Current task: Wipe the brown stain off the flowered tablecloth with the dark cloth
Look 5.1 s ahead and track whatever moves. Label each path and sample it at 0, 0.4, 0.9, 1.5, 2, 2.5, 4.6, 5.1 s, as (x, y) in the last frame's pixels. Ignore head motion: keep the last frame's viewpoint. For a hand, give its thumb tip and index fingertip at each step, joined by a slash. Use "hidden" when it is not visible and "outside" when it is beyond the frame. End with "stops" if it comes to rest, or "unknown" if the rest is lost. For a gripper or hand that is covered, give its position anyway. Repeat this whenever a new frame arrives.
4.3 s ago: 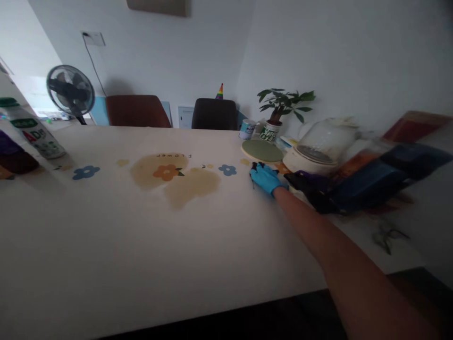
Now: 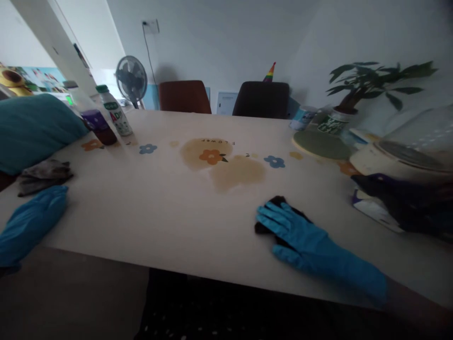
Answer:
dark cleaning cloth: (279, 217) (199, 218) (153, 168) (152, 141) (136, 186) (177, 223) (107, 214) (40, 204)
right hand: (269, 242)/(255, 216) (192, 244)/(178, 233) (140, 180)/(137, 171) (134, 148)/(138, 144) (125, 211)/(112, 204) (181, 247)/(163, 235) (107, 232)/(94, 223) (30, 215)/(22, 212)

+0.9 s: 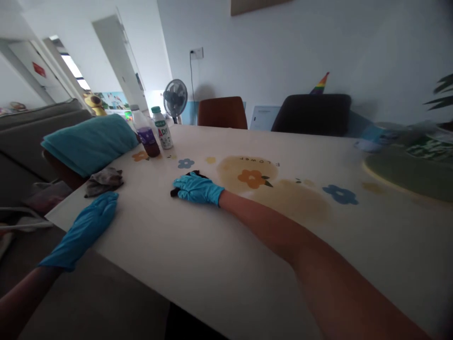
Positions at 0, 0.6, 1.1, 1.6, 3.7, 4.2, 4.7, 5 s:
dark cleaning cloth: (188, 184) (188, 156) (171, 201) (211, 254) (144, 228) (95, 207) (97, 245) (111, 252)
left hand: (107, 208)/(111, 197) (107, 208)/(111, 198) (105, 207)/(107, 198) (109, 207)/(112, 196) outside/(64, 265) outside/(17, 260) (46, 276)/(70, 236) (81, 258)/(95, 220)
right hand: (175, 195)/(173, 185) (172, 162)/(176, 158) (159, 227)/(148, 217) (213, 287)/(195, 266) (141, 247)/(131, 234) (87, 216)/(83, 212) (96, 256)/(79, 255) (123, 267)/(104, 238)

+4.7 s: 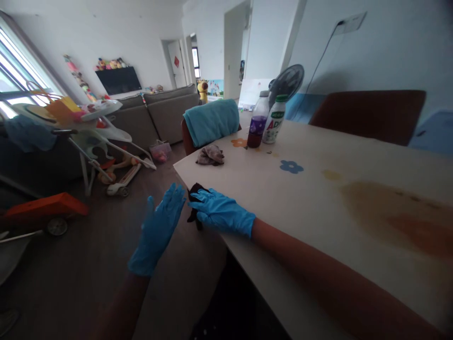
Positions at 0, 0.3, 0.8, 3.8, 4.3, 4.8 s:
dark cleaning cloth: (197, 204) (213, 219) (221, 218) outside hidden hidden
left hand: (173, 208)/(187, 188) (196, 211)/(207, 187) (220, 221)/(226, 203) unknown
right hand: (196, 212)/(186, 204) (221, 238)/(212, 205) (335, 293)/(310, 247) unknown

